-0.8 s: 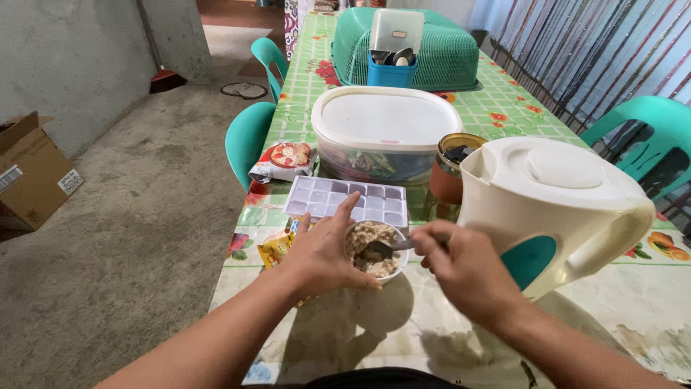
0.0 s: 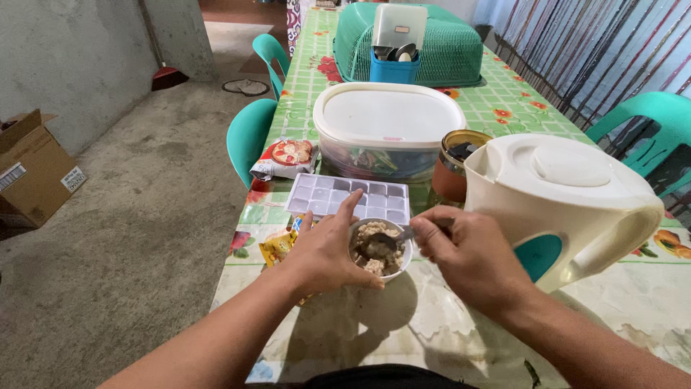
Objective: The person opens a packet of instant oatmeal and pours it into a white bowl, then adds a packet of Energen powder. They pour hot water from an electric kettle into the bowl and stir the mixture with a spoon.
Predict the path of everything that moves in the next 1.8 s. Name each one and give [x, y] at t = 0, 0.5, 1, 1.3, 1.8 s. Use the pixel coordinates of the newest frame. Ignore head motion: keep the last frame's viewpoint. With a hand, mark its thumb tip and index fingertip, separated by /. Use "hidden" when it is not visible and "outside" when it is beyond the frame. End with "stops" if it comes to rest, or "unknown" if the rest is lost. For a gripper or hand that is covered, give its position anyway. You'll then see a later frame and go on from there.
metal spoon: [397, 239] [403, 241] [383, 274] [391, 246] [383, 258]
right hand: [415, 231]/[411, 236] [428, 230]/[414, 237] [406, 293]/[396, 284] [413, 248]/[410, 253] [405, 270]/[397, 268]

